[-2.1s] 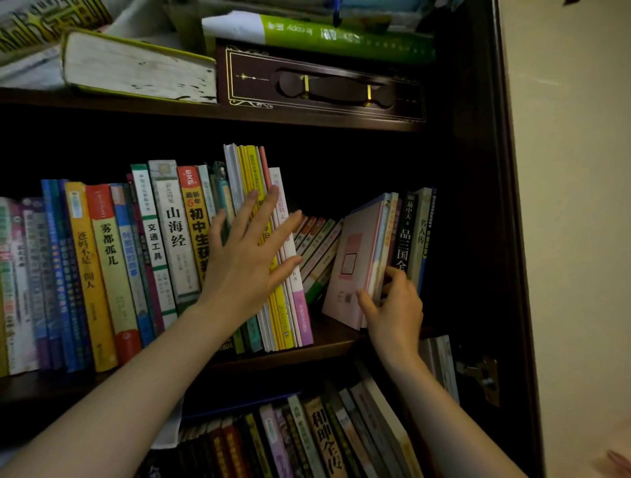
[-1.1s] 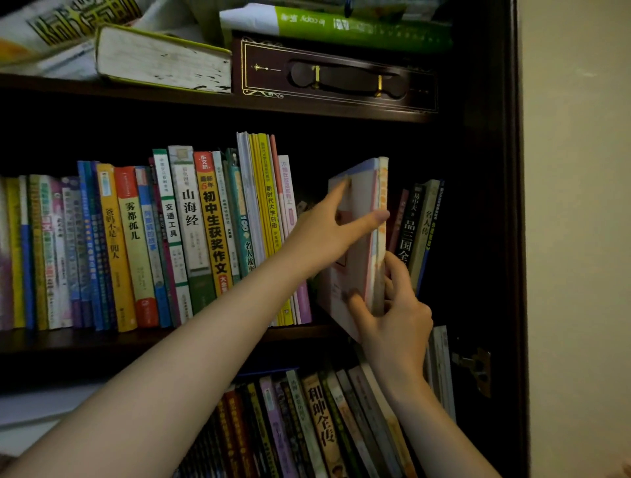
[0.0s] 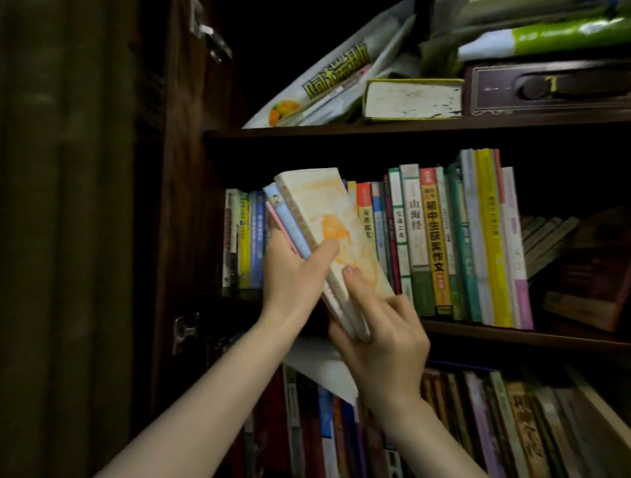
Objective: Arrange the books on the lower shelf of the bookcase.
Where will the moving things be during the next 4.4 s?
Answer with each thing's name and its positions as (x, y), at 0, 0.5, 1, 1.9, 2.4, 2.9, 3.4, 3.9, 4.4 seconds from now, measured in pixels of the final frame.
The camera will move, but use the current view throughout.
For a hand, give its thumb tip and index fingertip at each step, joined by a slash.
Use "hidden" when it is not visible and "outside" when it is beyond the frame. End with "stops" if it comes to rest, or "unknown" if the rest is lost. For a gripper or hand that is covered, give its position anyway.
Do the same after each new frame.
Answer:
stack of pink, blue and orange-white books: (330, 251) (226, 241) (230, 241) (245, 243) (249, 235) (267, 214) (273, 195) (290, 191) (293, 197)
bunch of thin yellow, white, pink and purple books: (317, 243) (317, 243) (317, 243) (317, 246) (324, 252) (328, 251) (329, 248) (339, 253) (339, 254)
bunch of blue books with one yellow book: (351, 192) (351, 192) (351, 192) (351, 192) (324, 248) (334, 246) (336, 246) (362, 251) (362, 253)
bunch of red-cream, blue and white-green books: (401, 237) (401, 237) (401, 237) (401, 237) (401, 237) (409, 253) (411, 251) (438, 261) (434, 263)
bunch of tall orange, teal, yellow and white books: (475, 241) (475, 241) (475, 241) (475, 241) (475, 241) (455, 218) (455, 215) (467, 303) (483, 272)
left hand: (345, 238)/(320, 235) (229, 220)/(217, 208) (232, 217)/(220, 200) (253, 240)/(238, 227) (258, 229)/(240, 210) (278, 211)/(259, 203) (283, 195)/(260, 182) (302, 190)/(281, 178) (299, 196)/(277, 183)
right hand: (337, 314)/(350, 260) (233, 299)/(249, 251) (313, 236)/(320, 201) (300, 217)/(288, 176) (313, 218)/(308, 192) (320, 215)/(315, 187) (322, 220)/(322, 192) (349, 223)/(353, 204) (342, 222)/(347, 202)

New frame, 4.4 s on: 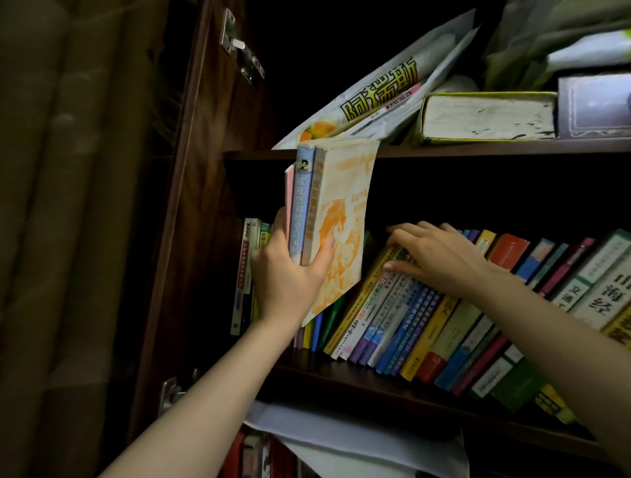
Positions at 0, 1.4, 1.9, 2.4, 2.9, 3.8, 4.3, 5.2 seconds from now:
stack of pink, blue and orange-white books: (325, 232) (318, 237) (327, 257) (369, 247) (363, 260) (361, 273) (368, 265) (360, 272)
bunch of blue books with one yellow book: (426, 320) (438, 314) (438, 314) (440, 305) stops
bunch of red-cream, blue and white-green books: (513, 330) (503, 338) (503, 338) (561, 312) stops
bunch of tall orange, teal, yellow and white books: (601, 355) (559, 399) (563, 399) (586, 354) stops
left hand: (334, 231)/(306, 213) (330, 241)/(309, 227) (338, 258)/(319, 248) (377, 264)/(358, 247) (377, 243)/(351, 232) (393, 286)/(369, 252) (390, 269)/(375, 247) (374, 266)/(358, 271)
right hand: (382, 265)/(387, 240) (379, 265)/(353, 223) (374, 288)/(359, 219) (410, 277)/(422, 213) (399, 339)/(471, 272) (380, 350)/(420, 269) (388, 352)/(432, 269) (391, 365)/(395, 342)

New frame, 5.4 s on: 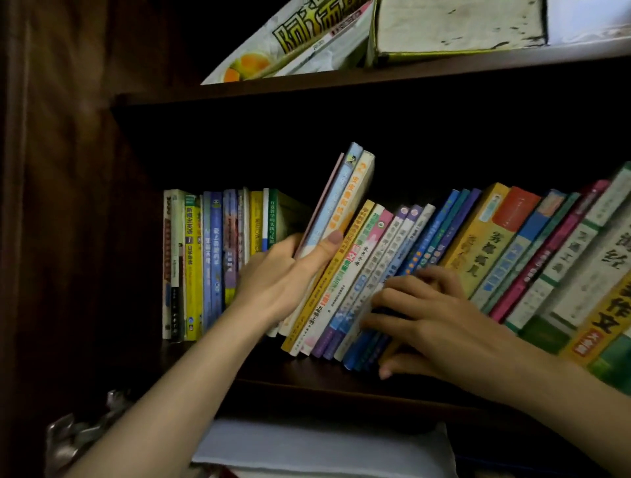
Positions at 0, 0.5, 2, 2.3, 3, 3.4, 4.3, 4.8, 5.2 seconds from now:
stack of pink, blue and orange-white books: (323, 235) (316, 244) (305, 266) (289, 266) (303, 271) (287, 270) (270, 268) (261, 267) (276, 269)
bunch of thin yellow, white, pink and purple books: (355, 281) (355, 281) (355, 281) (355, 281) (353, 283) (328, 275) (311, 271) (305, 269) (315, 270)
left hand: (335, 227)/(323, 236) (334, 238)/(312, 246) (311, 319)/(297, 270) (285, 265)/(276, 183) (340, 236)/(353, 183) (317, 229)/(324, 179) (306, 226)/(318, 183) (291, 223)/(305, 179) (289, 247)/(306, 177)
right hand: (369, 361)/(368, 327) (383, 359)/(380, 329) (296, 226)/(325, 174) (289, 224)/(304, 164) (383, 249)/(420, 192) (349, 244)/(367, 175) (307, 280)/(357, 179) (305, 281)/(346, 183) (303, 307)/(354, 203)

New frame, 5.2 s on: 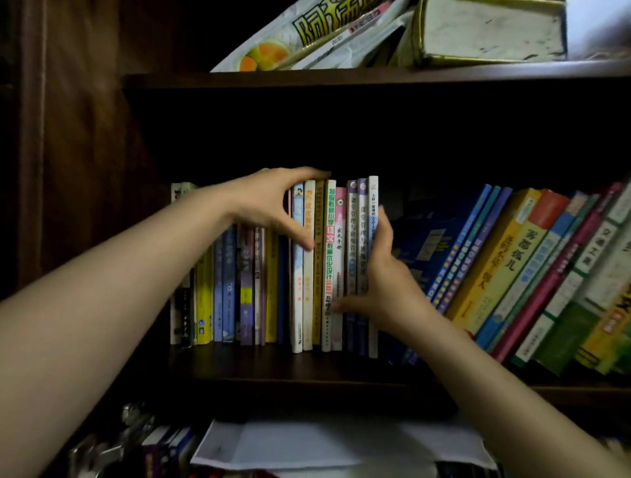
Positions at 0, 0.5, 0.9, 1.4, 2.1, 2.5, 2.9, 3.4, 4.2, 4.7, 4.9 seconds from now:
bunch of thin yellow, white, pink and purple books: (346, 266) (347, 267) (347, 265) (350, 268) (363, 268) (364, 270) (391, 281) stops
bunch of blue books with one yellow book: (471, 266) (471, 266) (471, 266) (471, 266) (495, 280) (455, 265) (434, 265) (418, 265) (403, 266) (401, 265) (398, 266)
bunch of red-cream, blue and white-green books: (557, 276) (557, 276) (557, 276) (557, 276) (557, 276) (557, 276) (557, 276) (557, 276) (557, 276) (531, 281) (519, 272)
left hand: (312, 243)/(324, 174) (306, 242)/(323, 170) (368, 208)/(360, 165) (374, 210)/(354, 175) (379, 215)/(358, 177) (386, 214)/(360, 180) (439, 203)/(418, 138) (444, 205)/(413, 159) (428, 198)/(417, 157) (437, 201)/(416, 158) (430, 200)/(415, 157)
right hand: (329, 303)/(379, 200) (336, 312)/(383, 212) (332, 310)/(377, 228) (348, 305)/(383, 241) (443, 309)/(525, 244) (411, 310)/(478, 222) (406, 311)/(459, 219) (394, 339)/(442, 239) (543, 228)/outside (537, 221)/(559, 188) (495, 214)/(525, 171)

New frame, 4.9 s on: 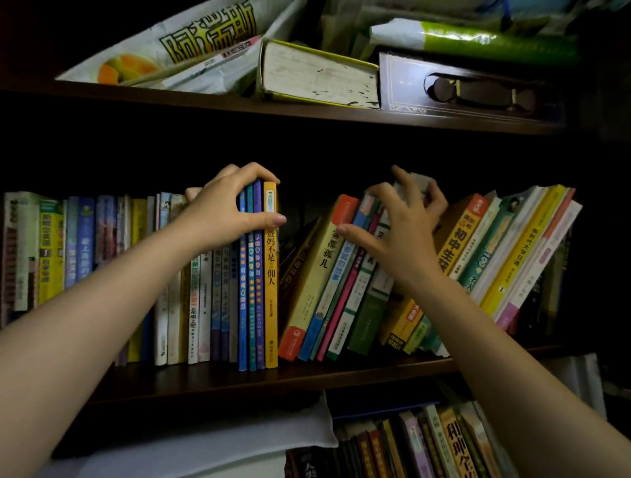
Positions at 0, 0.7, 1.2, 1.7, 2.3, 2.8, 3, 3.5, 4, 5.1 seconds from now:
bunch of blue books with one yellow book: (258, 276) (256, 279) (257, 288) (270, 230) stops
bunch of red-cream, blue and white-green books: (350, 276) (311, 266) (318, 268) (321, 266) (333, 266) (334, 279) (344, 281) (355, 282) (362, 279) (352, 277)
bunch of tall orange, teal, yellow and white books: (488, 271) (488, 271) (488, 271) (488, 271) (488, 271) (488, 271) (488, 271) (488, 271) (467, 266) (413, 258)
left hand: (286, 216)/(274, 178) (315, 211)/(289, 163) (306, 206)/(282, 185) (315, 290)/(285, 208) (315, 290)/(288, 228) (394, 201)/(381, 131) (398, 219)/(395, 153) (383, 217)/(383, 156) (399, 219)/(381, 160) (421, 205)/(392, 154)
right hand: (338, 228)/(363, 193) (291, 281)/(343, 206) (319, 312)/(334, 247) (317, 340)/(352, 247) (329, 340)/(367, 245) (333, 340)/(370, 250) (333, 339)/(370, 249) (462, 291)/(515, 240) (481, 277)/(481, 249) (425, 337)/(424, 252)

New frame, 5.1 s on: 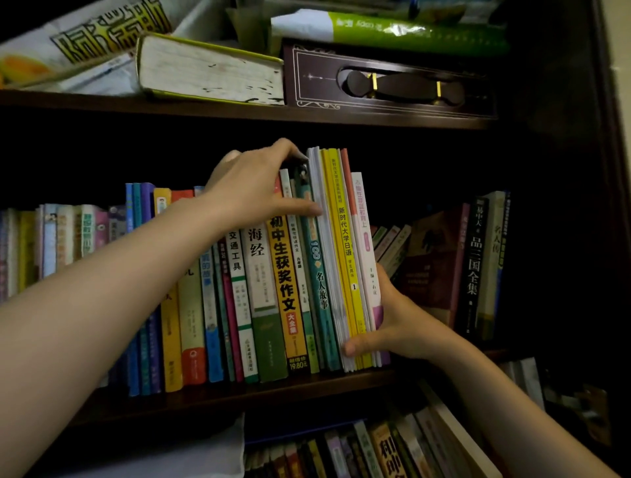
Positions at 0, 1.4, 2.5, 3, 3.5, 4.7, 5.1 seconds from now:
bunch of red-cream, blue and white-green books: (232, 291) (238, 266) stops
bunch of maroon, black and cream books: (473, 266) (475, 264) (423, 265) (413, 268) (410, 268) (430, 267) (470, 266)
left hand: (329, 207)/(305, 152) (385, 235)/(375, 218) (409, 248)/(370, 170) (388, 272)/(370, 198) (379, 274)/(365, 222) (375, 275)/(367, 223) (390, 274)/(373, 219)
right hand: (341, 350)/(349, 256) (434, 291)/(487, 262) (403, 350)/(415, 255) (394, 336)/(412, 263) (392, 315)/(418, 251) (387, 314)/(456, 241) (430, 320)/(485, 253)

